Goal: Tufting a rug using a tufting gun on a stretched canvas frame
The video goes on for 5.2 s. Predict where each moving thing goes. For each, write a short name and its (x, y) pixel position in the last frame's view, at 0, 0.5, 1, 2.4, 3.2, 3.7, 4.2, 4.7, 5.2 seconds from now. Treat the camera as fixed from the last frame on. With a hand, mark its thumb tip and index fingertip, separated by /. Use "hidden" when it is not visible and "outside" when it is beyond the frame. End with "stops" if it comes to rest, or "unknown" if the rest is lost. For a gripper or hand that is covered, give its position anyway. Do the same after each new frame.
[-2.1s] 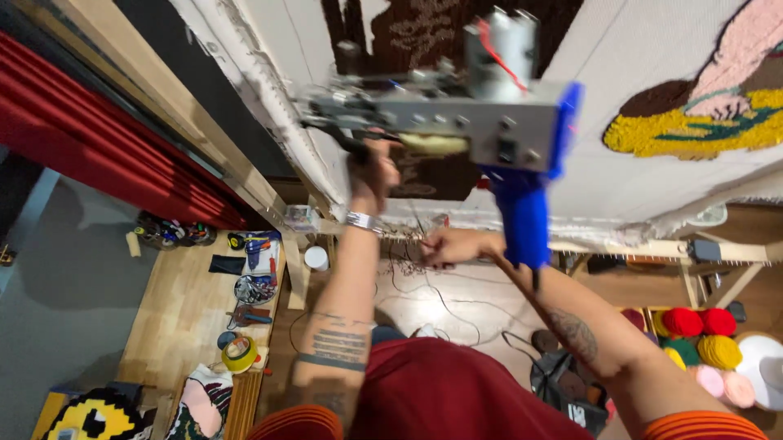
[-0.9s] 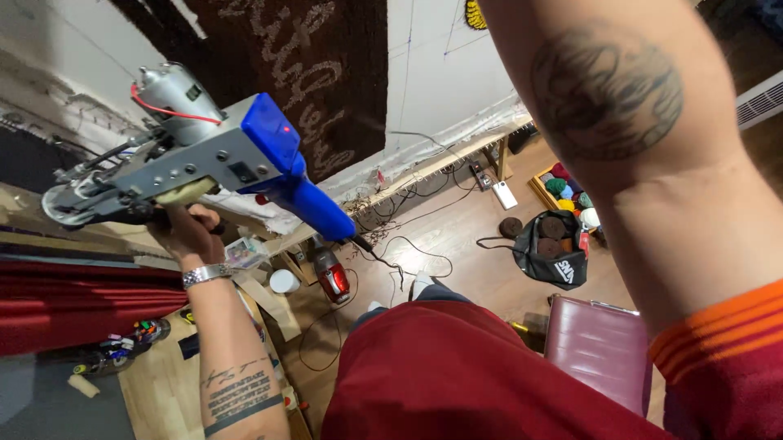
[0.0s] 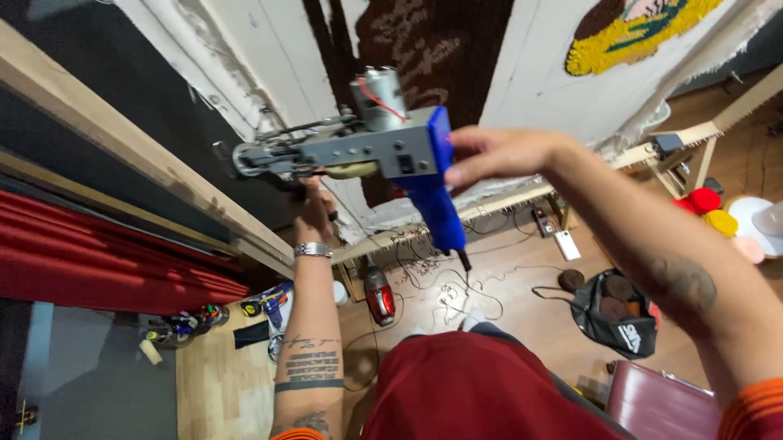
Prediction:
blue and silver tufting gun: (373, 147) (433, 161) (453, 141) (402, 117) (396, 126) (398, 118) (405, 118) (450, 134) (496, 125)
dark brown yarn strand: (459, 279) (399, 233) (369, 182) (346, 146) (368, 150) (365, 148) (374, 153) (393, 168) (432, 165)
left hand: (309, 171)/(317, 175) (358, 167)/(357, 162) (376, 139)/(372, 127) (317, 100)/(306, 106) (308, 87)/(293, 82) (309, 81)/(289, 71) (316, 82)/(299, 81) (403, 123)/(393, 127) (385, 91)/(381, 74)
right hand: (431, 181)/(406, 163) (439, 202)/(443, 202) (444, 186)/(451, 196) (389, 168)/(399, 173) (386, 179)/(392, 169) (386, 170)/(395, 166) (397, 176)/(405, 173) (451, 191)/(456, 188) (499, 194)/(499, 185)

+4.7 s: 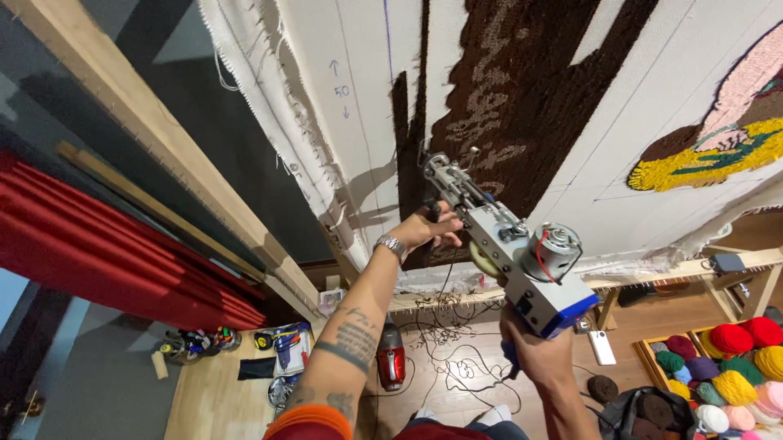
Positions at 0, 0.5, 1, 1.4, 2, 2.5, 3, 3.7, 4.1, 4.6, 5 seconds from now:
blue and silver tufting gun: (508, 248) (560, 259) (560, 257) (560, 251) (560, 250) (547, 243) (554, 240) (562, 232) (539, 232) (504, 227) (497, 221)
dark brown yarn strand: (448, 275) (488, 283) (488, 283) (488, 283) (488, 283) (472, 275) (447, 287) (434, 293) (425, 291) (423, 289) (422, 285)
left hand: (461, 224)/(451, 226) (452, 197)/(450, 178) (407, 147)/(406, 145) (415, 175)/(406, 167) (416, 193)/(414, 187) (473, 233)/(454, 202) (477, 221)/(484, 233) (465, 240)/(440, 256) (463, 229)/(462, 222) (457, 217)/(453, 213) (455, 211)/(450, 208)
right hand: (502, 309)/(507, 306) (554, 330)/(555, 319) (554, 327)/(549, 298) (552, 319)/(550, 295) (552, 318)/(550, 293) (547, 314)/(541, 293) (569, 317)/(565, 302) (587, 300)/(557, 283) (542, 308)/(531, 283) (500, 297)/(499, 289) (493, 292)/(489, 288)

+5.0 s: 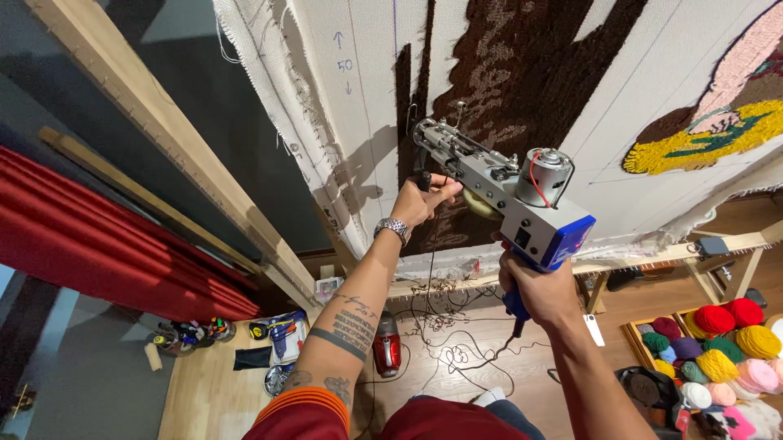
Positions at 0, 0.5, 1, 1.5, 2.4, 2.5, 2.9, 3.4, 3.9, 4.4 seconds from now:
blue and silver tufting gun: (504, 193) (506, 193) (494, 183) (488, 186) (467, 193) (465, 193) (469, 189) (470, 183) stops
dark brown yarn strand: (432, 257) (427, 250) (428, 245) (434, 244) (429, 238) (427, 237) (427, 232) stops
left hand: (460, 187)/(455, 185) (458, 186)/(454, 182) (452, 176)/(448, 173) (428, 172)/(426, 181) (426, 161)/(407, 162) (425, 159)/(401, 161) (425, 153)/(415, 158) (426, 147)/(409, 152) stops
right hand: (503, 262)/(500, 257) (504, 256)/(502, 248) (499, 245)/(498, 241) (476, 240)/(476, 239) (463, 239)/(465, 224) (461, 240)/(466, 224) (463, 237)/(468, 220) (465, 233)/(470, 216) (464, 234)/(471, 237) (467, 233)/(472, 232)

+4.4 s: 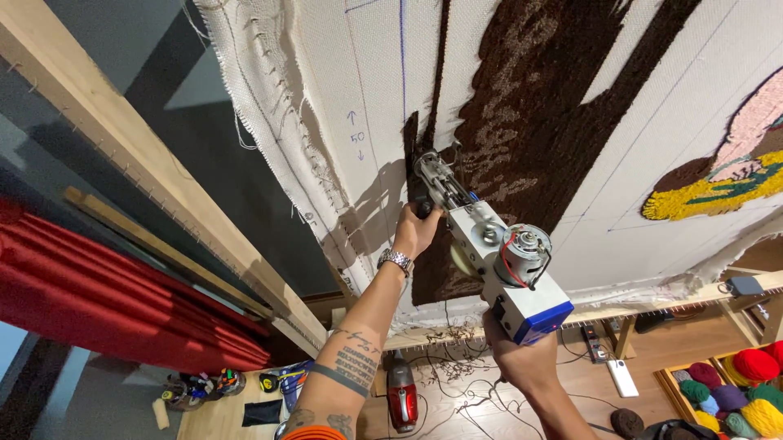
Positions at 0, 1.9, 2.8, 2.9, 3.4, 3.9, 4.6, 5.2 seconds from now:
blue and silver tufting gun: (489, 248) (494, 227) (498, 219) (497, 219) (501, 211) (539, 203) (636, 281) (591, 290)
dark brown yarn strand: (445, 303) (456, 300) (471, 299) (473, 300) (480, 305) (497, 290) (534, 337) (502, 340)
left hand: (438, 206)/(423, 210) (439, 188)/(406, 185) (441, 180)/(424, 184) (440, 179)/(425, 179) (440, 173)/(430, 175) (470, 198)/(465, 188) (539, 257)/(546, 255) (513, 282)/(517, 282)
right hand: (487, 314)/(493, 314) (489, 304)/(498, 296) (492, 298)/(503, 276) (492, 296)/(502, 278) (492, 292)/(503, 279) (542, 302)/(554, 323) (654, 384)/(665, 353) (629, 394)/(620, 354)

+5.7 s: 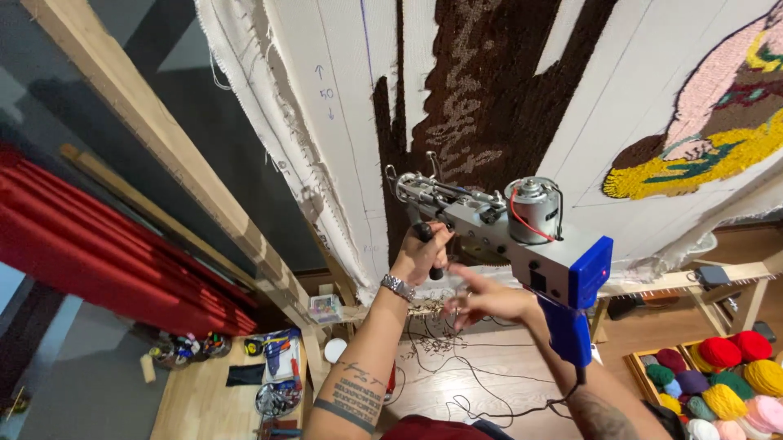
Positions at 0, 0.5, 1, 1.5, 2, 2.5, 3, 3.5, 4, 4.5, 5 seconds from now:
blue and silver tufting gun: (504, 235) (363, 186) (408, 237) (395, 257) (422, 229) (476, 216) (485, 208) (467, 205) (456, 195) (437, 195) (435, 205)
dark brown yarn strand: (450, 293) (397, 249) (433, 280) (520, 353) (465, 342) (402, 274) (445, 262) (409, 253) (421, 253) (403, 256) (401, 257)
left hand: (449, 229)/(448, 235) (340, 226)/(324, 223) (337, 253)/(356, 249) (350, 263)/(352, 270) (363, 234)/(357, 234) (412, 218)/(413, 220) (429, 196)/(426, 195) (423, 193)/(420, 190) (416, 187)/(415, 183) (399, 180)/(396, 180) (404, 184)/(398, 185)
right hand: (460, 310)/(449, 273) (634, 384)/(646, 381) unknown

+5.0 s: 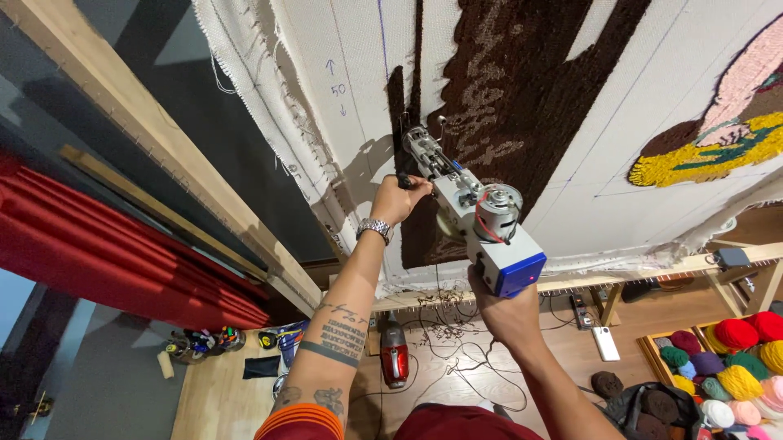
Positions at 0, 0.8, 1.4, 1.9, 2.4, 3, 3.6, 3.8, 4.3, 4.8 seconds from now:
blue and silver tufting gun: (471, 214) (483, 224) (496, 234) (491, 221) (474, 202) (470, 204) (468, 203) (470, 201) (470, 195) (470, 191)
dark brown yarn strand: (437, 271) (451, 281) (458, 282) (454, 278) (448, 264) (447, 259) (446, 256) (447, 252) (454, 249) (454, 251)
left hand: (432, 188)/(426, 188) (437, 200)/(431, 199) (443, 206)/(434, 203) (441, 196)/(431, 196) (424, 177)/(418, 183) (419, 176)/(423, 189) (419, 159)/(420, 184) (418, 157)/(419, 181) (417, 150)/(418, 177) (415, 144)/(417, 171)
right hand: (465, 274)/(478, 253) (482, 296)/(488, 286) (492, 304)/(500, 285) (488, 292)/(495, 279) (479, 262)/(489, 245) (457, 266)/(464, 256) (462, 262)/(471, 244) (464, 257)/(467, 242) (467, 252)/(473, 235) (463, 250)/(475, 232)

